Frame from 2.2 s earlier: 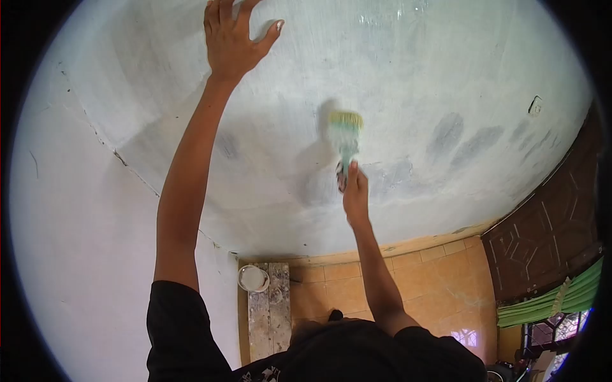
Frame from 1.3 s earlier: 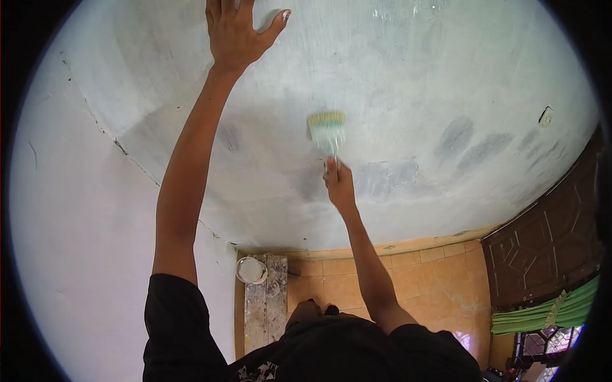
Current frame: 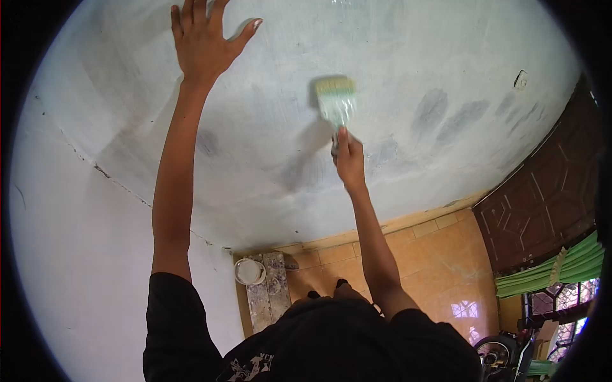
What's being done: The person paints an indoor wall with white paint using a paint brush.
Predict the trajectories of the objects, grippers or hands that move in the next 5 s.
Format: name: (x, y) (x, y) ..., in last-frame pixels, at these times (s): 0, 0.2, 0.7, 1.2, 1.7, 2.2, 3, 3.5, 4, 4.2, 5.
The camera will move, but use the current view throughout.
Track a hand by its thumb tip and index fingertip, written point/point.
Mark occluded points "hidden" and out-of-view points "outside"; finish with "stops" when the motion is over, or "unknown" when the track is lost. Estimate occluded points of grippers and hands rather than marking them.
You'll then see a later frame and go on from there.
green paint brush with yellow bristles: (338, 110) (321, 114) (312, 114) (300, 121) (282, 126) (230, 135) (207, 154) (222, 184) (207, 151) (211, 166) (211, 165)
left hand: (251, 19)/outside (245, 21)/outside (274, 184)/(261, 172) (278, 181)/(262, 166) (263, 197)/(251, 180) (228, 211)/(218, 197) (211, 223)/(205, 213) (214, 236)/(209, 226) (220, 234)/(216, 225) (218, 237)/(213, 226) (222, 237)/(222, 228)
right hand: (342, 129)/(337, 149) (326, 133)/(322, 150) (320, 130)/(319, 147) (305, 138)/(304, 153) (287, 144)/(288, 160) (233, 153)/(236, 169) (211, 170)/(215, 186) (226, 198)/(231, 212) (210, 165)/(215, 182) (217, 182)/(222, 198) (217, 162)/(225, 146)

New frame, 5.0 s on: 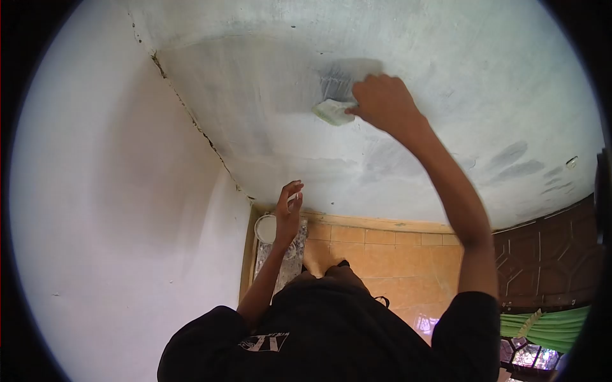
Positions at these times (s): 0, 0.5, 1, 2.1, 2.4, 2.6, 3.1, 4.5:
green paint brush with yellow bristles: (338, 112) (337, 76) (343, 42) (334, 110) (325, 25) (309, 92) (332, 67) (339, 114)
left hand: (300, 194)/(299, 183) (298, 196)/(299, 186) (291, 199)/(294, 191) stops
right hand: (350, 112)/(366, 99) (353, 67)/(363, 43) (365, 34)/(383, 15) (351, 108)/(369, 92) (360, 34)/(386, 18) (323, 85)/(338, 63) (357, 58)/(376, 37) (349, 138)/(347, 138)

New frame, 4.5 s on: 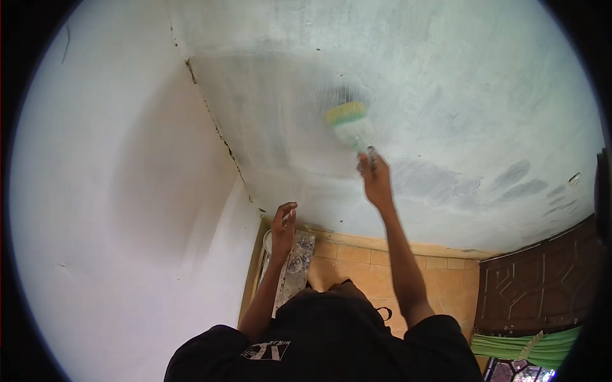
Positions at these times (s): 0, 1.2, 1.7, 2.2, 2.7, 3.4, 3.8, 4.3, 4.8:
green paint brush with yellow bristles: (354, 132) (321, 167) (292, 213) (285, 230) (272, 241) hidden hidden hidden (277, 244)
left hand: (294, 212)/(296, 205) (287, 219)/(288, 213) (273, 240)/(273, 237) (270, 254)/(263, 252) (268, 252)/(260, 249) stops
right hand: (362, 154)/(360, 155) (325, 183)/(321, 196) (305, 222)/(304, 229) (294, 233)/(300, 227) (275, 237)/(272, 234) (270, 240)/(269, 239) (272, 238)/(271, 236) stops

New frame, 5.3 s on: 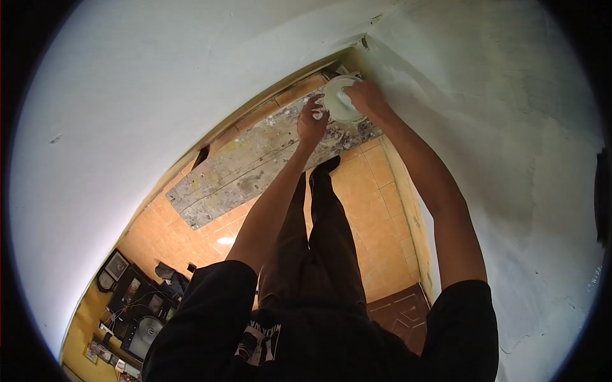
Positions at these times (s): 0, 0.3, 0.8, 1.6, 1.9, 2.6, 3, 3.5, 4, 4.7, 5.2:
green paint brush with yellow bristles: (344, 97) (351, 104) (357, 104) (352, 113) (363, 116) (418, 173) (461, 275) (472, 331) (484, 373) (498, 358) (506, 370)
left hand: (327, 111)/(322, 94) (328, 111)/(321, 95) (327, 111)/(322, 95) (325, 126)/(316, 113) (329, 142)/(321, 131) (348, 179)/(346, 164) (386, 230)/(388, 215) (406, 268)/(409, 256) (465, 330)/(472, 321) unknown
right hand: (354, 96)/(352, 93) (359, 107)/(365, 104) (362, 113)/(376, 115) (359, 131)/(358, 140) (369, 135)/(365, 148) (414, 203)/(400, 200) (447, 295)/(428, 287) (454, 341)/(440, 337) (472, 377)/(468, 370) (488, 361)/(481, 357) (495, 372)/(491, 368)

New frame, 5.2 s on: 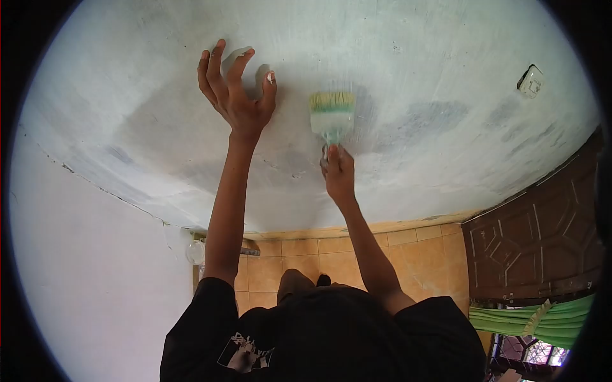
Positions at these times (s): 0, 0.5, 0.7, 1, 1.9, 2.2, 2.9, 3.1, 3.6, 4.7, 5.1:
green paint brush with yellow bristles: (332, 122) (333, 149) (330, 173) (326, 116) (319, 172) (351, 115) (358, 144) (352, 176) (351, 177) (374, 171) (379, 144)
right hand: (332, 147)/(325, 160) (333, 171)/(327, 183) (330, 189)/(326, 199) (328, 144)/(324, 162) (325, 188)/(322, 202) (352, 143)/(346, 162) (359, 163)/(350, 178) (355, 195)/(348, 210) (352, 195)/(347, 208) (376, 184)/(365, 197) (379, 165)/(374, 179)

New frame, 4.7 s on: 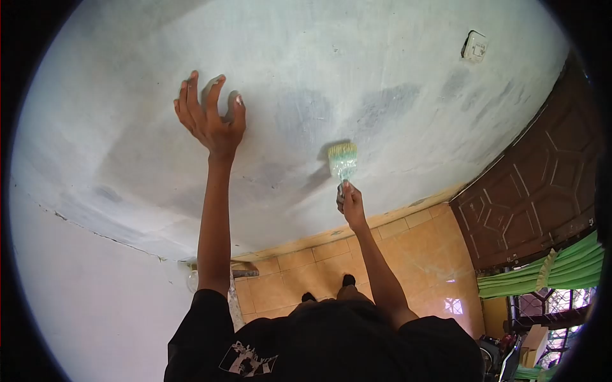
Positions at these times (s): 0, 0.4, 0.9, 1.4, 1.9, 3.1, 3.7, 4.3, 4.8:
green paint brush with yellow bristles: (343, 165) (342, 139) (346, 134) (347, 127) (348, 102) (359, 122) (361, 123) (362, 142) (365, 133)
right hand: (348, 176)/(341, 191) (347, 158)/(345, 172) (351, 152)/(350, 168) (354, 147)/(352, 163) (355, 127)/(352, 145) (363, 137)/(359, 154) (369, 140)/(364, 157) (367, 159)/(365, 173) (371, 150)/(369, 164)

